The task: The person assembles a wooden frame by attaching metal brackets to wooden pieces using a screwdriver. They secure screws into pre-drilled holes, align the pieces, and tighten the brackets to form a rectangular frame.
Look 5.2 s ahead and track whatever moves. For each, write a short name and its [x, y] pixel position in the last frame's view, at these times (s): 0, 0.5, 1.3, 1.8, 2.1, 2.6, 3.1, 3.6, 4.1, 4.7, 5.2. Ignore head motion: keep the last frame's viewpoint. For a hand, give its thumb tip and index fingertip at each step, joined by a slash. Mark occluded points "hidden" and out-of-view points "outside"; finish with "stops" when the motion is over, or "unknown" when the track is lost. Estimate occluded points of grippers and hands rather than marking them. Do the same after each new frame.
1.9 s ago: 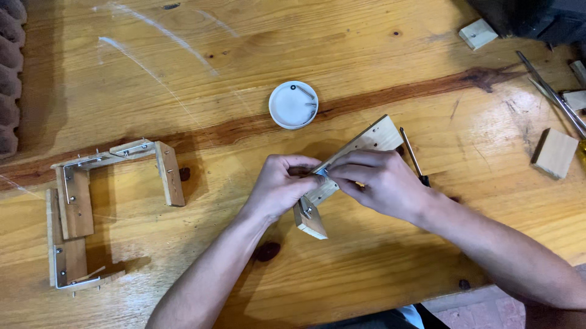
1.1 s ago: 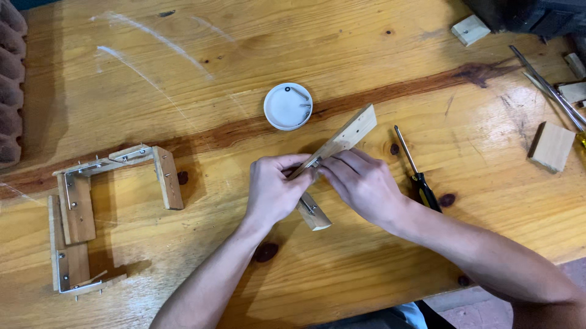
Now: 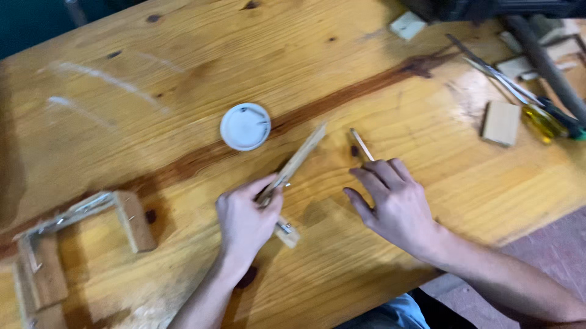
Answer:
black and yellow screwdriver: [369, 156] [385, 175] [343, 214] [342, 215] [343, 213] [340, 212] [339, 212] [340, 210] [335, 212] [333, 216] [337, 212]
right hand: [344, 194]/[346, 179] [375, 190]/[382, 172] [349, 227]/[344, 210] [349, 227]/[341, 212] [353, 223]/[350, 214] [349, 217]/[348, 218] [345, 217]/[346, 213] [342, 219]/[344, 212] [341, 218]/[341, 211] [338, 221]/[340, 228] [340, 219]/[344, 209]

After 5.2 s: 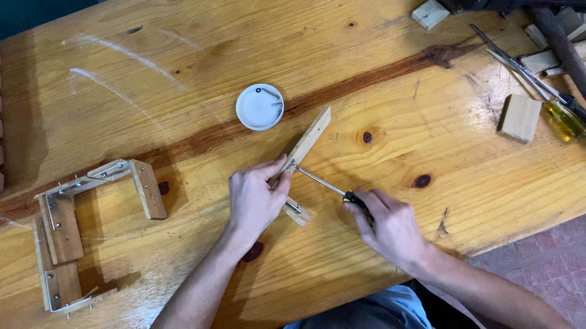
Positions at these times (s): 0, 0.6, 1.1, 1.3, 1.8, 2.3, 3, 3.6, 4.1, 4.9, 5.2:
right hand: [348, 204]/[353, 195] [350, 210]/[352, 204] [348, 216]/[356, 202] [345, 210]/[347, 200] [346, 218]/[352, 199] [351, 199]/[349, 211] [349, 198]/[351, 216] [345, 205]/[353, 203] [343, 214]/[348, 204] [344, 203]/[348, 206] [339, 220]/[349, 202]

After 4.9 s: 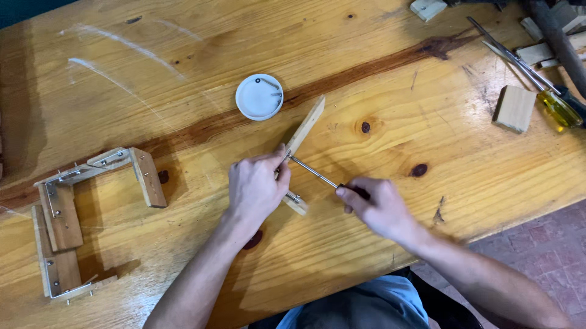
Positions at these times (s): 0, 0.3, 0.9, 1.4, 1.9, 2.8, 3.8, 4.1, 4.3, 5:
right hand: [342, 192]/[346, 194] [337, 209]/[347, 192] [340, 191]/[338, 205] [341, 197]/[340, 198] [336, 205]/[344, 189] [339, 205]/[343, 197] [344, 186]/[345, 206] [340, 207]/[345, 193] [340, 194]/[340, 183] [342, 196]/[341, 193]

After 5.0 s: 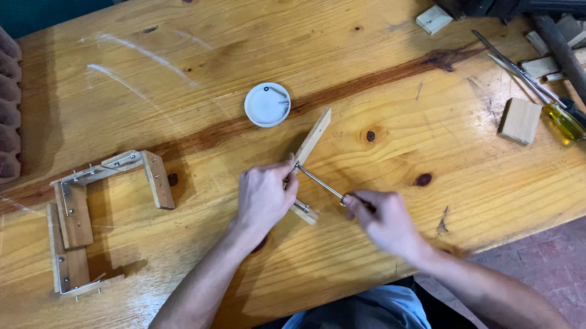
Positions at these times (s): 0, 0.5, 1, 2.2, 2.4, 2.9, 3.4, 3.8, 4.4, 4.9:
L-shaped wooden piece with long slat and metal bracket: [299, 160] [300, 160] [304, 162] [298, 167] [293, 169] [267, 183] [239, 210] [234, 212] [171, 280] [180, 256]
black and yellow screwdriver: [343, 198] [344, 196] [352, 197] [414, 162] stops
left hand: [292, 176]/[297, 161] [292, 175]/[298, 158] [299, 174]/[304, 158] [280, 202]/[266, 192] [286, 210]/[275, 214] [266, 217]/[247, 207] [201, 229]/[197, 220] [191, 241]/[185, 232] outside [135, 251]/[127, 244]
right hand: [346, 203]/[346, 201] [347, 206]/[337, 194] [357, 197]/[348, 199] [321, 167]/[315, 160] [297, 165]/[294, 164] [281, 182]/[276, 182] [239, 203]/[236, 195] [227, 201]/[232, 189] [194, 271]/[172, 239] [192, 211]/[159, 193]

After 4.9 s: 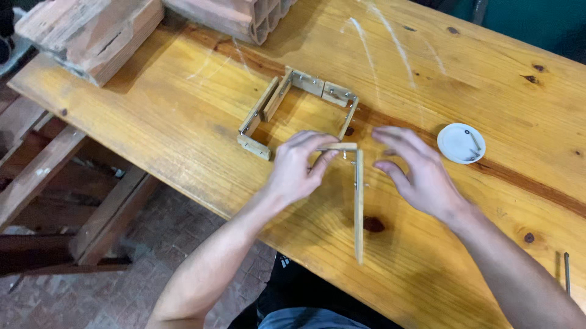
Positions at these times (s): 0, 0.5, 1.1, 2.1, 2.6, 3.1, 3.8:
L-shaped wooden piece with long slat and metal bracket: [359, 183] [365, 184] [326, 179] [318, 156] [319, 152] [304, 157] [300, 157]
left hand: [335, 153]/[338, 145] [360, 154]/[371, 147] [261, 168]/[261, 150] [261, 135]/[264, 123] [276, 148]/[251, 106] [274, 159]/[248, 109] [278, 158]/[249, 109]
right hand: [378, 164]/[375, 133] [407, 169]/[381, 164] [358, 188]/[358, 183] [340, 166]/[342, 160] [339, 159]/[344, 154] [324, 164]/[326, 160] [320, 164]/[319, 157]

